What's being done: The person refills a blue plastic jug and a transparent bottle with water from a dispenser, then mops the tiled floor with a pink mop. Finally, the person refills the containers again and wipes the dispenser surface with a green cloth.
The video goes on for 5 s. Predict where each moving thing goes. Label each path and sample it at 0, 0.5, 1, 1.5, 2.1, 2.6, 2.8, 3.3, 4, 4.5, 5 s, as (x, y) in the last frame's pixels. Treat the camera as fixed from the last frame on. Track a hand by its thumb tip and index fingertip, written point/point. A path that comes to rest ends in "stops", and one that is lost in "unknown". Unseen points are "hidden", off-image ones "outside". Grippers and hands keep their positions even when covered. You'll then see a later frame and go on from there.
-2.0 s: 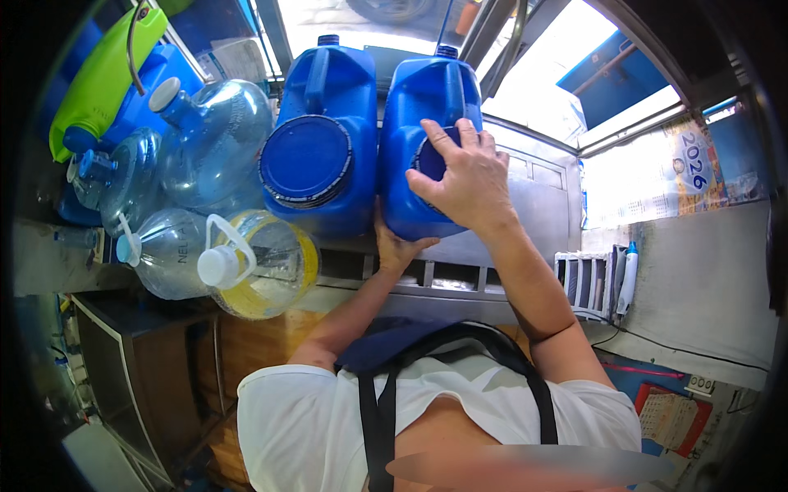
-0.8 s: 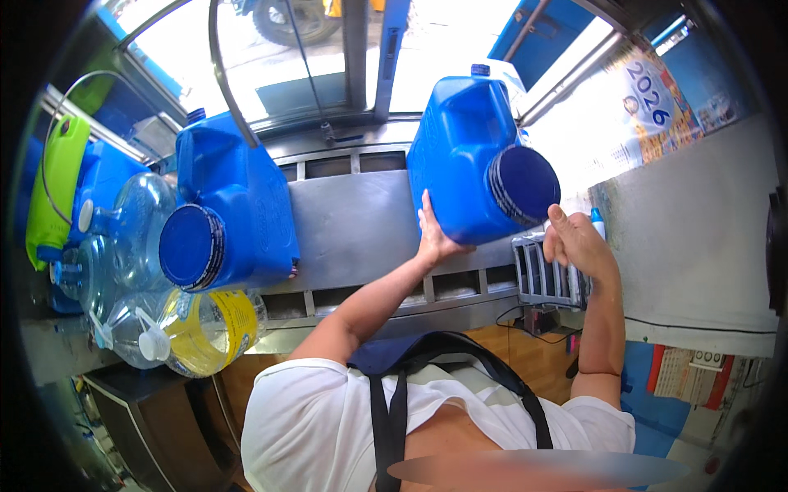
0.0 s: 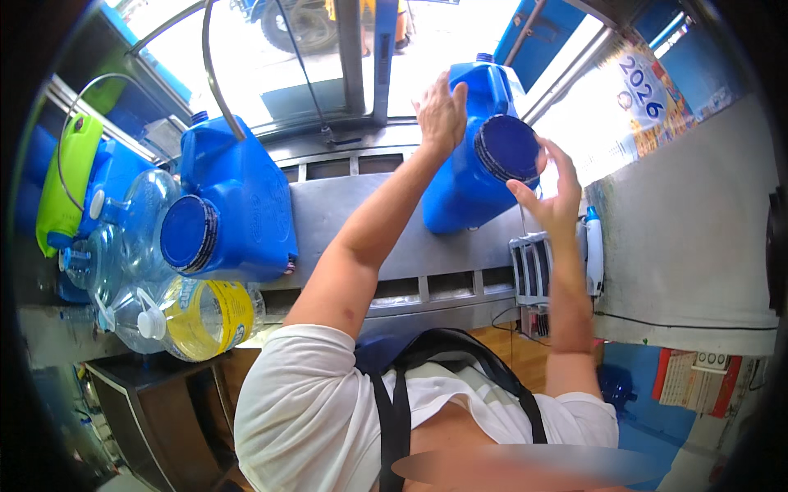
blue plastic jug: (478, 148) (467, 143) (466, 136) (472, 94) (457, 77) (457, 77) (457, 77) (457, 77) hidden hidden hidden
blue plastic jug: (236, 203) (236, 203) (236, 203) (236, 203) (236, 203) (270, 181) (280, 191) (280, 201) (289, 192) (303, 192) (301, 192)
round blue jug lid: (188, 232) (188, 232) (188, 232) (188, 232) (188, 232) (247, 218) (259, 251) (265, 261) (268, 253) (295, 247) (283, 261)
left hand: (466, 86)/(441, 73) (471, 223)/(442, 166) (473, 222)/(443, 175) (476, 155)/(461, 119) (223, 250)/(173, 277) (281, 264)/(204, 217) (304, 290)/(229, 238) (318, 286)/(251, 241) (331, 280)/(263, 228) (342, 277)/(273, 226) unknown
right hand: (512, 188)/(539, 141) (500, 165)/(501, 105) (488, 163)/(499, 115) (494, 81)/(506, 50) (361, 132)/(354, 101) (247, 252)/(213, 203) (277, 280)/(233, 238) (306, 287)/(249, 260) (297, 273)/(262, 250) (300, 262)/(290, 202) (359, 259)/(276, 255)

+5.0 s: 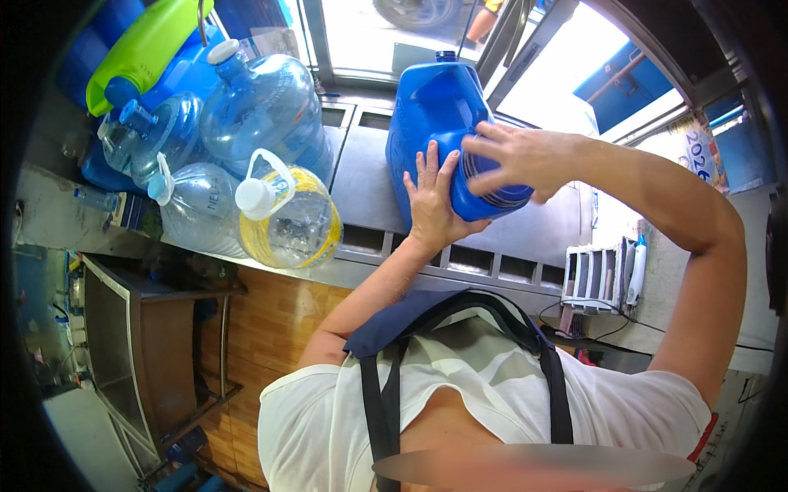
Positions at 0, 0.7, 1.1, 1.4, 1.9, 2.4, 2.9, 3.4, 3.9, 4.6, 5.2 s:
blue plastic jug: (446, 137) (441, 137) (445, 137) (445, 134) (449, 136) (448, 132) (453, 122) (453, 119) (449, 119) (444, 133) (444, 133)
round blue jug lid: (496, 172) (490, 162) (495, 169) (487, 162) (499, 151) (522, 174) (496, 209) stops
right hand: (520, 202)/(460, 171) (492, 205)/(465, 139) (505, 205)/(460, 154) (484, 203)/(464, 138) (513, 182)/(460, 141) (532, 167)/(519, 150) (482, 118)/(472, 132) (501, 100)/(477, 111) (487, 117)/(471, 123) (435, 267)/(433, 261) (313, 251)/(299, 173)

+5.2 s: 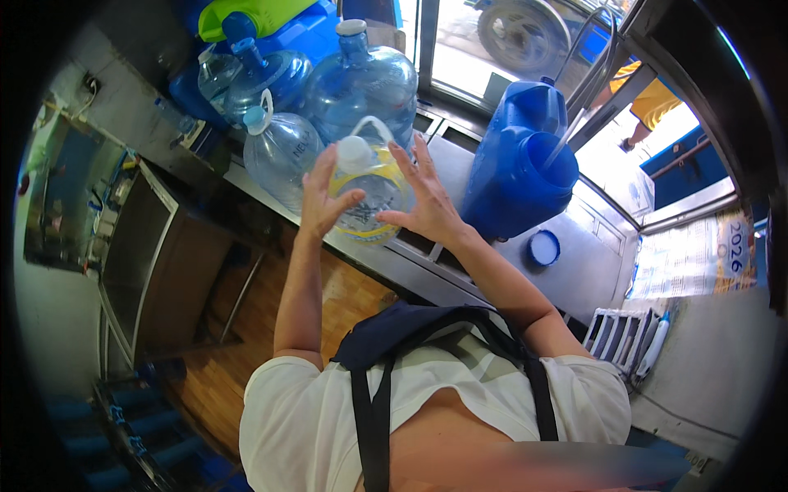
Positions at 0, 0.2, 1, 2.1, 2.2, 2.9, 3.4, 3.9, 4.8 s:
clear bottle with yellow label: (366, 191) (365, 192) (335, 187) (264, 165) (261, 166) (277, 161) (261, 170) stops
clear bottle with light blue cap: (281, 154) (281, 154) (246, 168) (218, 163) (219, 163) (219, 147) (211, 146) stops
white bottle cap: (351, 27) (351, 27) (351, 27) (351, 27) (351, 27) (351, 27) (351, 27) (346, 28) (432, 184)
left hand: (364, 192)/(343, 146) (351, 199)/(345, 158) (225, 132)/(203, 139) (203, 142)/(178, 152) (203, 142)/(179, 155) (209, 136)/(185, 151) (217, 153)/(198, 178) (212, 156)/(197, 183) (301, 153)/(283, 137)
right hand: (380, 218)/(394, 145) (361, 200)/(381, 141) (340, 185)/(364, 151) (255, 160)/(268, 101) (257, 159)/(271, 99) (323, 162)/(313, 179) (319, 168)/(334, 182) (356, 39)/(372, 16) (446, 175)/(448, 179)

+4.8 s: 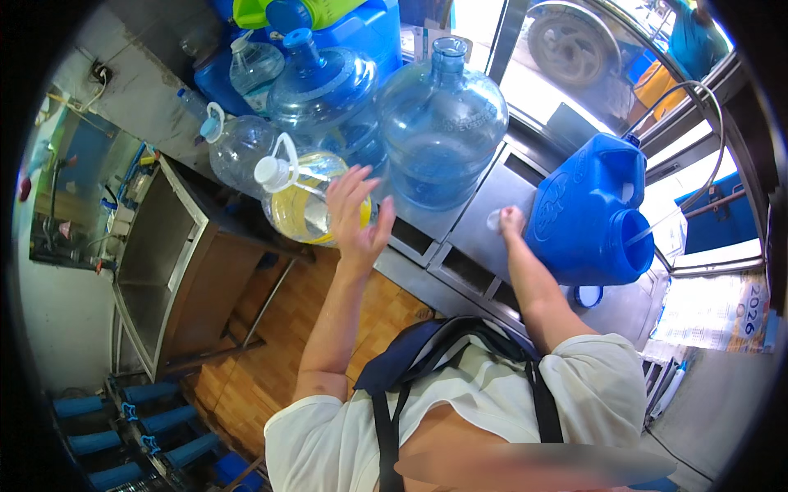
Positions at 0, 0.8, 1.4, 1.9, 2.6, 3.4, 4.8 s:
white bottle cap: (496, 220) (496, 239) stops
left hand: (382, 198)/(361, 178) (466, 92)/(424, 64) (458, 87)/(416, 62) (454, 89)/(408, 65) (454, 88)/(409, 63) (458, 85)/(410, 64) (455, 90)/(413, 71)
right hand: (505, 205)/(505, 209) (510, 114)/(505, 113) (507, 109)/(509, 114) (505, 106)/(507, 110) (503, 101)/(505, 106) (509, 95)/(508, 100) (483, 106)/(491, 110)

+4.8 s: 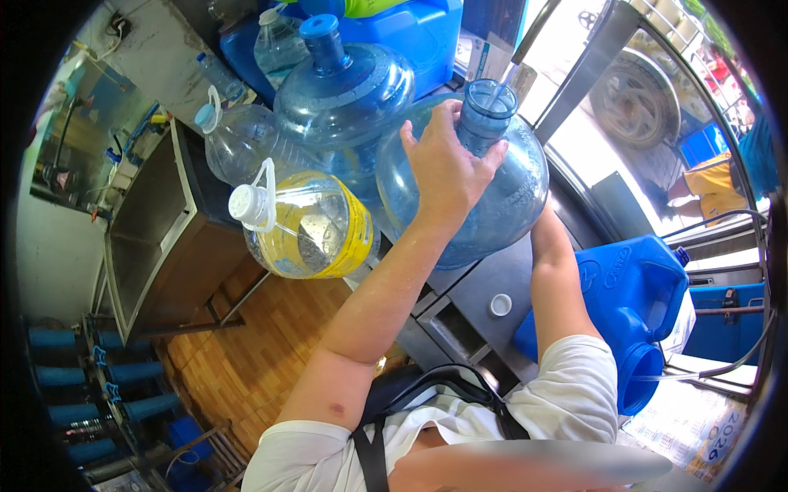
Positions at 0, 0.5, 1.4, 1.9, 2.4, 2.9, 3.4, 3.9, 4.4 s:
left hand: (507, 146)/(459, 105) (506, 145)/(461, 105) (519, 143)/(440, 80) (527, 269)/(488, 227) (317, 335)/(313, 331) (333, 345)/(327, 340) (328, 386)/(319, 380) (362, 477)/(360, 476) outside
right hand: (529, 149)/(536, 154) (530, 151)/(538, 152) (468, 303)/(480, 284) (489, 387)/(492, 379) (473, 404)/(489, 386) (454, 379)/(459, 361) (444, 385)/(442, 367) (409, 416)/(400, 400) (358, 444)/(348, 433)

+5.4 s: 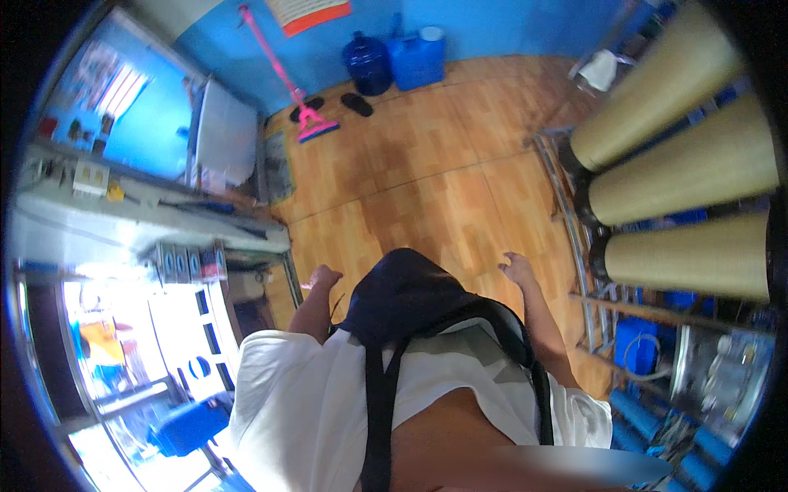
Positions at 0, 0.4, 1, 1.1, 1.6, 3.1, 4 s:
pink mop: (283, 76) (283, 76) (283, 76) (283, 76) (290, 70) (362, 259) (491, 366)
left hand: (340, 273)/(328, 276) (327, 285)/(322, 293) (295, 242)/(289, 249) (301, 259)/(297, 268) (340, 235)/(339, 255) (484, 195)/(494, 201) (519, 278)/(529, 279)
right hand: (497, 268)/(505, 255) (386, 190)/(379, 179) (318, 101)/(308, 100) (310, 83)/(306, 84) (264, 41)/(261, 41) (304, 202)/(302, 205) (462, 360)/(455, 357)

